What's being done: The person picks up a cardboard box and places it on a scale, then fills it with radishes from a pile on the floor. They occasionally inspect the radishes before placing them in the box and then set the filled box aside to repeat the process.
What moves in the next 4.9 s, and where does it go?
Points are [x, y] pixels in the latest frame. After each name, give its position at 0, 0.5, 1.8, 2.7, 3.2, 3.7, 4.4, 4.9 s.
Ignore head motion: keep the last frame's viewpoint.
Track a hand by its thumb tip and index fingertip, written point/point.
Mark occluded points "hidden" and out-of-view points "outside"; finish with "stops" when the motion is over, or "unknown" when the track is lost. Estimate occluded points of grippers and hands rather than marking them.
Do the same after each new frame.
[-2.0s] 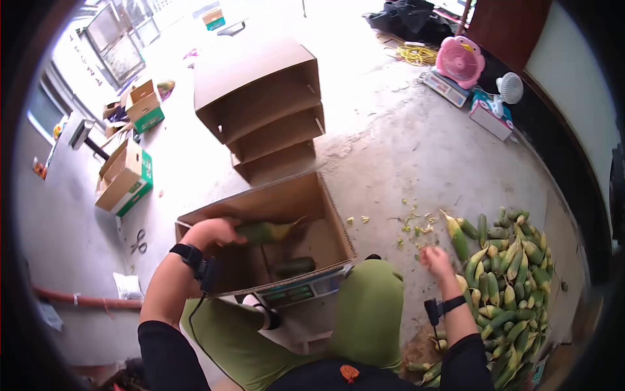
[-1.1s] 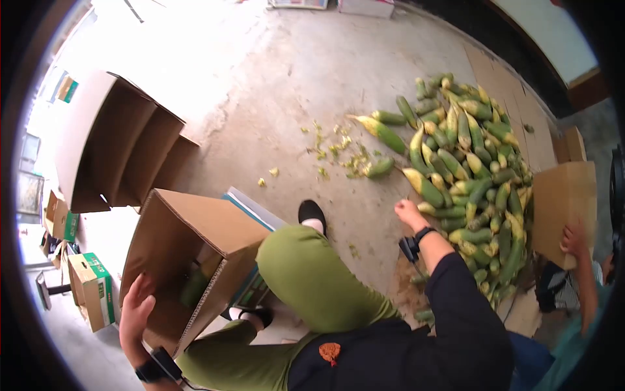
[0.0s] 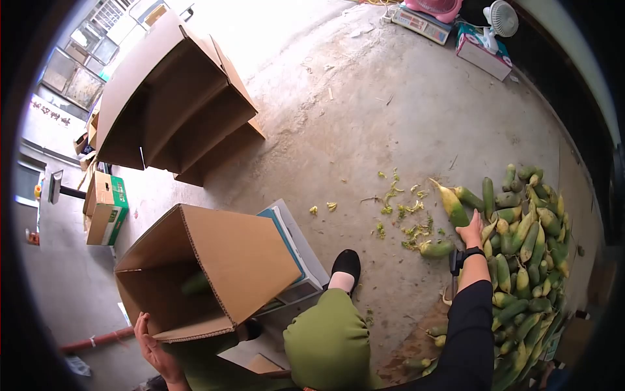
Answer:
tapered green and yellow radish: [452, 205] [442, 208] [77, 273] [219, 258] [215, 266] [209, 268] stops
thick half-yellow radish: [457, 332] [457, 332] [457, 332] [457, 332] [457, 332] [469, 299] [448, 299] [437, 330]
left hand: [143, 335]/[146, 317] [136, 329]/[144, 315] [84, 333]/[81, 279] [199, 278]/[207, 254] [194, 280]/[204, 257] [152, 323]/[144, 300] [152, 325]/[146, 311] [143, 328]/[138, 314]
right hand: [459, 227]/[475, 209] [446, 233]/[458, 219] [118, 345]/[100, 292] [411, 297]/[414, 293] [419, 316]/[421, 313] [466, 307]/[477, 303] [443, 298]/[447, 297] [455, 320]/[448, 317]

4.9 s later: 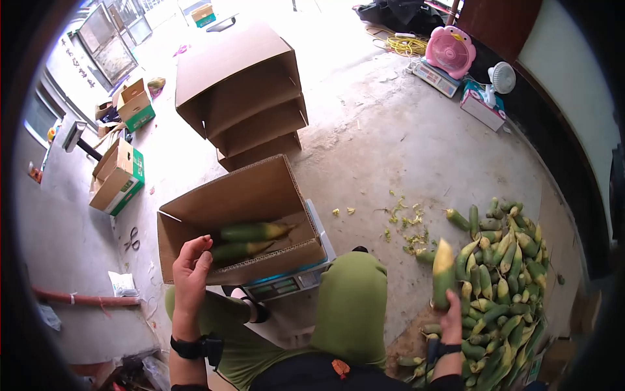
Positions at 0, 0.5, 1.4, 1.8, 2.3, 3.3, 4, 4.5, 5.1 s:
thick half-yellow radish: [443, 276] [297, 193] [251, 237] [281, 238] stops
long green radish: hidden hidden hidden hidden [461, 331] [420, 328] [496, 150] [225, 231] [245, 263]
left hand: [207, 253]/[207, 239] [193, 229]/[185, 190] [241, 234]/[233, 233] [233, 237]/[240, 226] [202, 254]/[202, 237] [211, 265]/[212, 252] [207, 272]/[207, 259] [177, 267]/[170, 253] [183, 263]/[179, 253]
right hand: [451, 291]/[445, 291] [330, 210]/[317, 205] [408, 286]/[408, 286] [402, 323]/[402, 322] [404, 323]/[404, 322] [412, 334]/[410, 323] [535, 144]/[531, 123] [226, 246]/[222, 216] [266, 211]/[270, 181]

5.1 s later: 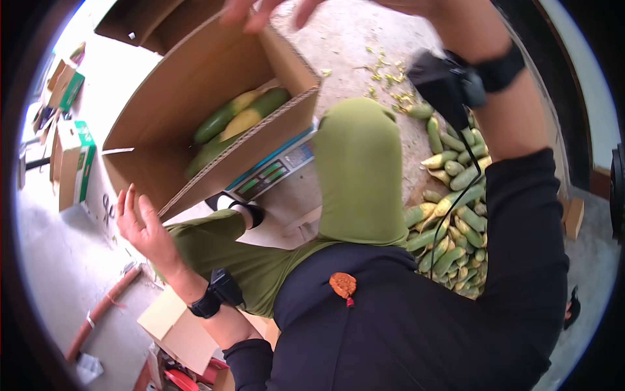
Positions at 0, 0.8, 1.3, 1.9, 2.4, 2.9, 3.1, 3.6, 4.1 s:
large yellow-tipped radish: [418, 214] [409, 218] [413, 182] outside [211, 130] [234, 102] stops
curved pale green radish: hidden hidden hidden hidden hidden [420, 192] [420, 192] [364, 116] [376, 85]
right hand: outside [402, 212]/[401, 214] [424, 177]/[411, 178] outside [240, 113]/[234, 103] unknown

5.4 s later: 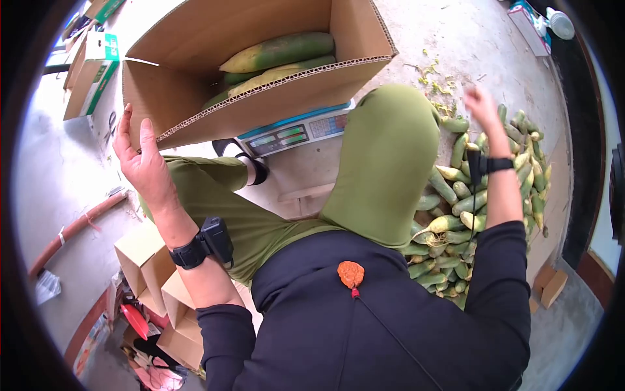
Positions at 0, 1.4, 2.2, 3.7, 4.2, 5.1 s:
stout green and yellow radish: hidden hidden outside [239, 81] stops
left hand: [144, 120]/[130, 106] [142, 122]/[130, 106] [140, 124]/[127, 108] [138, 127]/[122, 119] [132, 124]/[119, 114] [133, 136]/[119, 125]
right hand: [463, 99]/[463, 93] [421, 186]/[424, 178] outside unknown

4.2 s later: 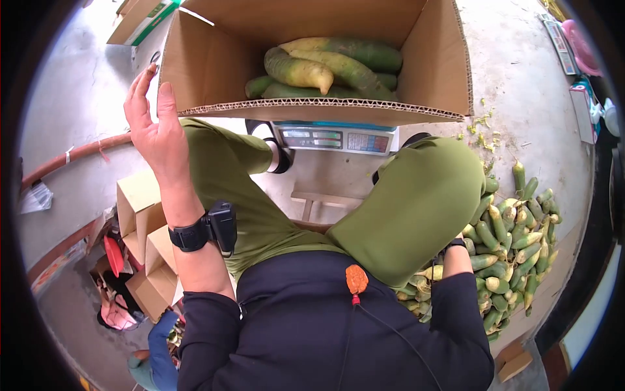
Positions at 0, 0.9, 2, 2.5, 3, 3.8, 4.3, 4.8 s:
long dark green radish: hidden [351, 15] [333, 38] stops
left hand: [165, 83]/[154, 67] [162, 96]/[150, 79] [170, 102]/[157, 86] [175, 97]/[163, 79] [185, 85]/[178, 65] [186, 84]/[183, 66] [160, 91]/[156, 74] [182, 80]/[185, 59]
right hand: [450, 204]/[455, 199] outside [494, 200]/[495, 194] [459, 244]/[459, 242] [447, 247]/[450, 244] [463, 252]/[463, 255] [466, 274]/[467, 272] [501, 285]/[492, 278]

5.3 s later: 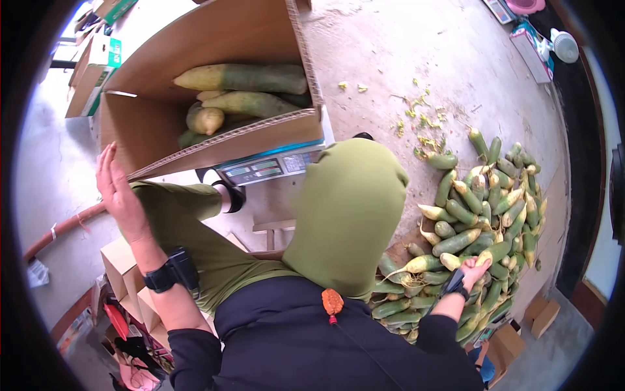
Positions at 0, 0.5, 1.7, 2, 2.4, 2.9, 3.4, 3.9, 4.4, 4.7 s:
smooth green yellow-tipped radish: [494, 254] [439, 40] [197, 103] stops
empty brown cardboard box: [124, 272] [124, 272] [124, 272] [124, 272] [124, 272] [124, 272] [124, 272] [118, 267] [101, 243] [62, 154]
empty brown cardboard box: [154, 318] [154, 318] [154, 318] [154, 318] [154, 318] [154, 318] [154, 318] [153, 292] [136, 280] [76, 205]
left hand: [113, 164]/[114, 146] [114, 166]/[110, 149] [93, 176]/[87, 162] [96, 173]/[89, 159] [98, 175]/[88, 164] [102, 229]/[96, 223] [130, 296]/[121, 307] [122, 284]/[137, 282] [115, 281]/[115, 273] [74, 194]/[74, 186]
right hand: [490, 259]/[478, 259] [545, 149]/[511, 117] [456, 106]/[449, 97] [443, 113]/[439, 108] [401, 52]/[400, 40] [298, 21]/[308, 3] [293, 19]/[302, 8] [289, 20]/[298, 12] [293, 22]/[306, 17] [293, 26]/[300, 19]

